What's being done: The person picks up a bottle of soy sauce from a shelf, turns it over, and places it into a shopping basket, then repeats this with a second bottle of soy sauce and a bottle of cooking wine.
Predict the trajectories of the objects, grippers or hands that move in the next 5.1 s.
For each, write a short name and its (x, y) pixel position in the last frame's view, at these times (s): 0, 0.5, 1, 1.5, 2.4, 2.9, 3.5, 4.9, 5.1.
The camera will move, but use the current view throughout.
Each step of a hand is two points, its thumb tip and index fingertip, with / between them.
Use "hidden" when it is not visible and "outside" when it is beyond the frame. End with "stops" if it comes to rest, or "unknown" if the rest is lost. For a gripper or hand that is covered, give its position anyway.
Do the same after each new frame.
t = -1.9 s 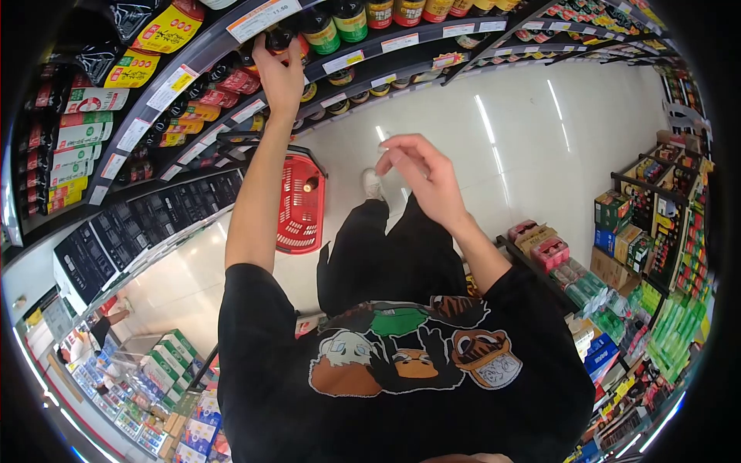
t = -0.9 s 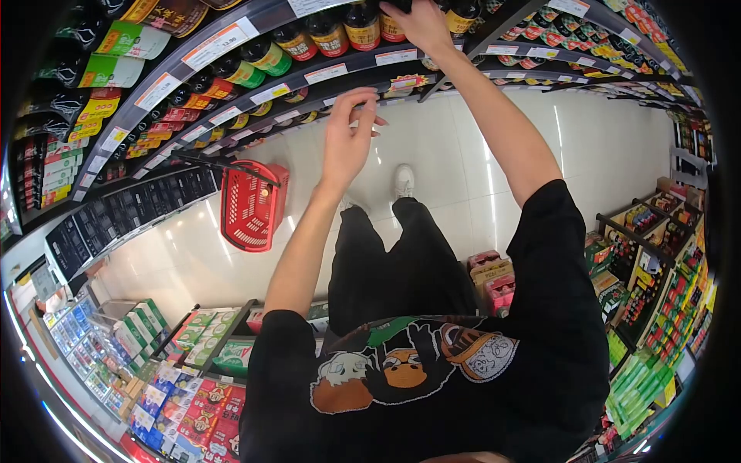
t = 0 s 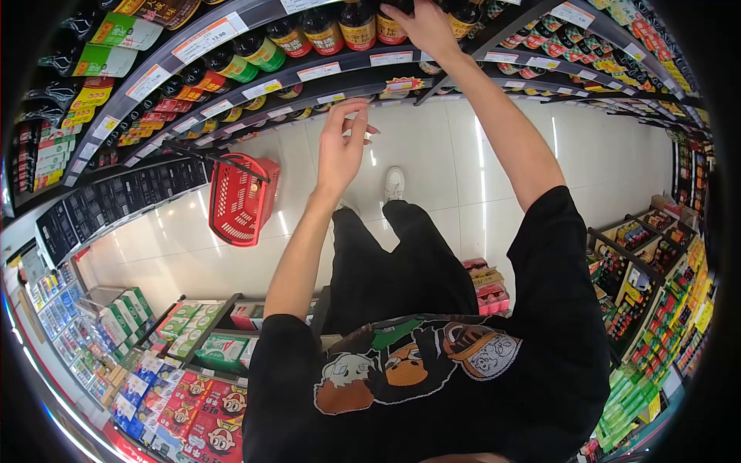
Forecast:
dark soy sauce bottle with yellow label: (391, 23) (391, 23) (391, 23) (391, 23) (391, 23) (430, 19) (442, 23) (314, 228) (255, 262)
left hand: (365, 113)/(367, 107) (387, 109)/(388, 101) (395, 102)/(397, 94) (405, 108)/(407, 102) (403, 107)/(406, 102) (400, 113)/(401, 106) (397, 118)/(399, 112) (262, 236)/(352, 223) (215, 260)/(301, 246)
right hand: (387, 6)/outside (454, 7)/(478, 0) (455, 11)/(486, 8) (460, 4)/(473, 10) (445, 14)/(467, 7) (422, 3)/outside (432, 32)/(445, 17) (297, 98)/(238, 134) (200, 159)/(172, 177)

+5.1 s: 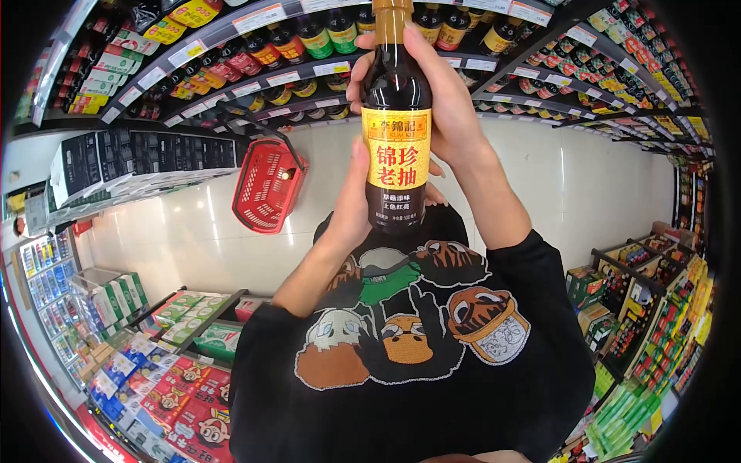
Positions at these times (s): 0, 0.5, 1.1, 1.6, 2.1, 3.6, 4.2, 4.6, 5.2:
dark soy sauce bottle with yellow label: (396, 133) (283, 152) (238, 177) (245, 177) (246, 171) (242, 152) (209, 187) (211, 189) (203, 188)
left hand: (346, 135)/(420, 142) (252, 193)/(329, 188) (231, 212)/(279, 212) (246, 215)/(282, 206) (234, 215)/(283, 210) (266, 217)/(270, 185) (191, 229)/(254, 223) (191, 235)/(257, 224) (185, 227)/(251, 222)
right hand: (415, 29)/(357, 44) (283, 30)/(251, 60) (229, 71)/(206, 100) (227, 78)/(202, 104) (229, 82)/(211, 96) (220, 156)/(233, 135) (209, 155)/(193, 168) (220, 143)/(200, 158) (199, 151)/(191, 168)

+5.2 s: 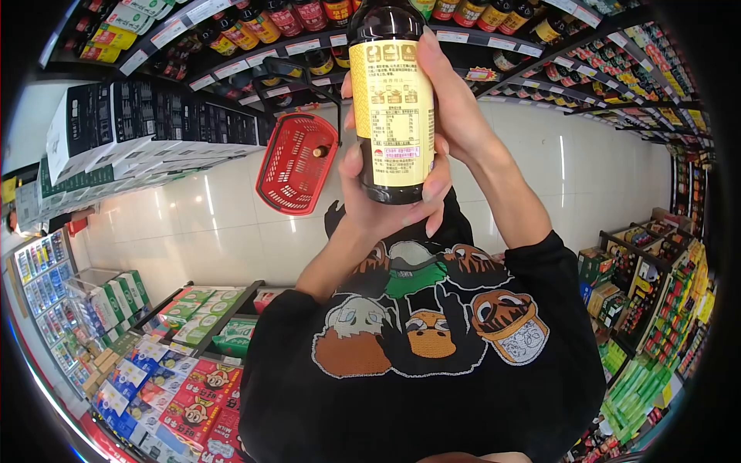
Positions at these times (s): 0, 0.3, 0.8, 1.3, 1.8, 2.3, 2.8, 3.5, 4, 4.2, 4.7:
dark soy sauce bottle with yellow label: (391, 87) (390, 87) (400, 78) (400, 91) (398, 93) (394, 108) (438, 141) (485, 217) (466, 233) (438, 214) (240, 219)
left hand: (331, 145)/(446, 143) (330, 142)/(443, 143) (336, 132)/(386, 99) (384, 146)/(415, 130) (363, 137)/(422, 132) (367, 155)/(420, 147) (418, 201)/(458, 181) (476, 293)/(496, 248) (410, 282)/(496, 272) (392, 264)/(400, 206) (209, 232)/(266, 267)
right hand: (422, 34)/(352, 67) (416, 33)/(359, 72) (393, 51)/(388, 43) (432, 75)/(410, 39) (421, 80)/(412, 51) (418, 97)/(404, 66) (476, 147)/(453, 99) (521, 236)/(507, 178) (551, 204)/(460, 167) (467, 238)/(449, 166) (188, 162)/(187, 158)

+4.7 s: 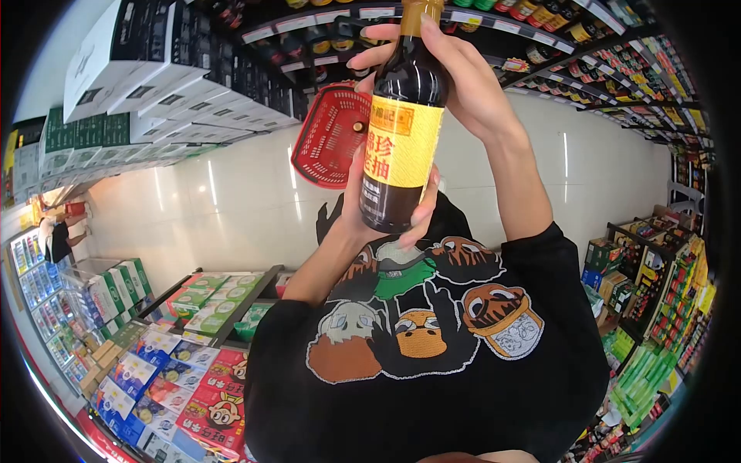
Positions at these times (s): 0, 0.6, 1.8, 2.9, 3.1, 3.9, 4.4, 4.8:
dark soy sauce bottle with yellow label: (404, 122) (290, 125) (287, 109) (332, 120) (338, 121) (346, 120) stops
left hand: (347, 139)/(438, 175) (273, 169)/(272, 179) (260, 102)/(249, 71) (336, 119)/(330, 114) (340, 120)/(337, 115) (343, 119)/(342, 115) (336, 123)/(341, 120) (353, 87)/(358, 80)
right hand: (424, 21)/(367, 35) (273, 50)/(283, 63) (262, 111)/(277, 88) (347, 122)/(349, 121) (348, 121)/(348, 122) (343, 107)/(342, 106) (371, 89)/(365, 89) (401, 58)/(391, 58)

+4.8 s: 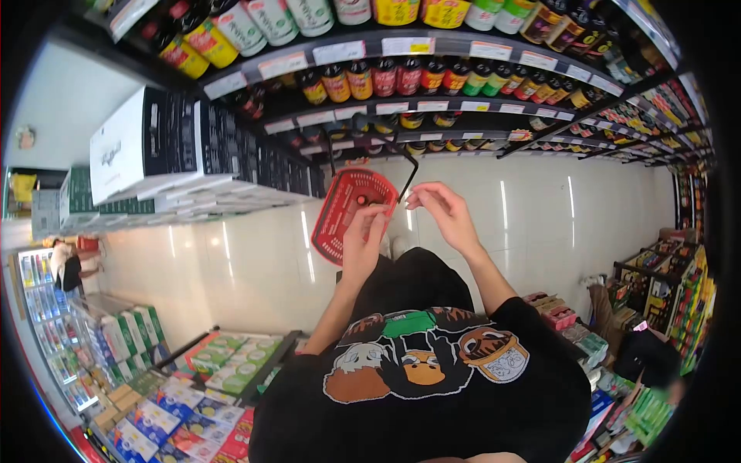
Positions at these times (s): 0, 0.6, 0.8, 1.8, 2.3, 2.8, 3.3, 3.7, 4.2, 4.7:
left hand: (381, 218)/(385, 209) (477, 155)/(476, 142) (521, 140)/(518, 127) (565, 14)/outside (569, 16)/outside (587, 52)/(581, 30) (612, 158)/(612, 158) (637, 149)/(635, 141) (650, 154)/(648, 148) (648, 156)/(647, 150)
right hand: (424, 195)/(414, 191) (544, 158)/(535, 151) (574, 154)/(566, 148) (600, 139)/(591, 133) (613, 104)/(606, 97) (623, 101)/(617, 93) (654, 124)/(651, 117) (659, 112)/(658, 103) (668, 94)/(665, 82) (652, 80)/(653, 78)

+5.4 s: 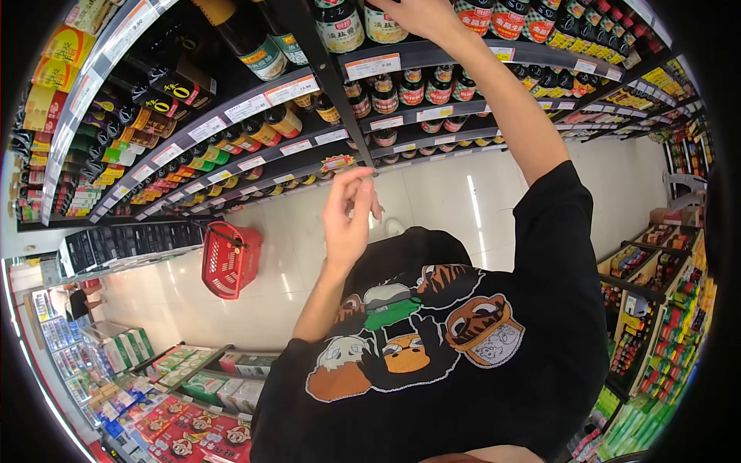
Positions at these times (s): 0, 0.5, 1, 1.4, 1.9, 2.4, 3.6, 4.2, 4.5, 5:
soy sauce bottle with green-checked label: (383, 17) (383, 14) (386, 10) (401, 83) (396, 150) (380, 157) (371, 171) (352, 172) (353, 176) (359, 158)
left hand: (367, 186)/(370, 173) (372, 186)/(375, 174) (371, 183)/(373, 170) (356, 131)/(377, 114) (346, 165)/(420, 156) (326, 173)/(404, 160) (356, 205)/(370, 175) (289, 203)/(387, 172) (290, 209)/(392, 173) (317, 200)/(340, 160)
right hand: outside (367, 2)/outside outside (389, 67)/(403, 42) (403, 101)/(360, 93) (389, 90)/(342, 106) (372, 102)/(346, 122) (347, 71)/(299, 106) (349, 73)/(297, 109) (344, 62)/(324, 81)

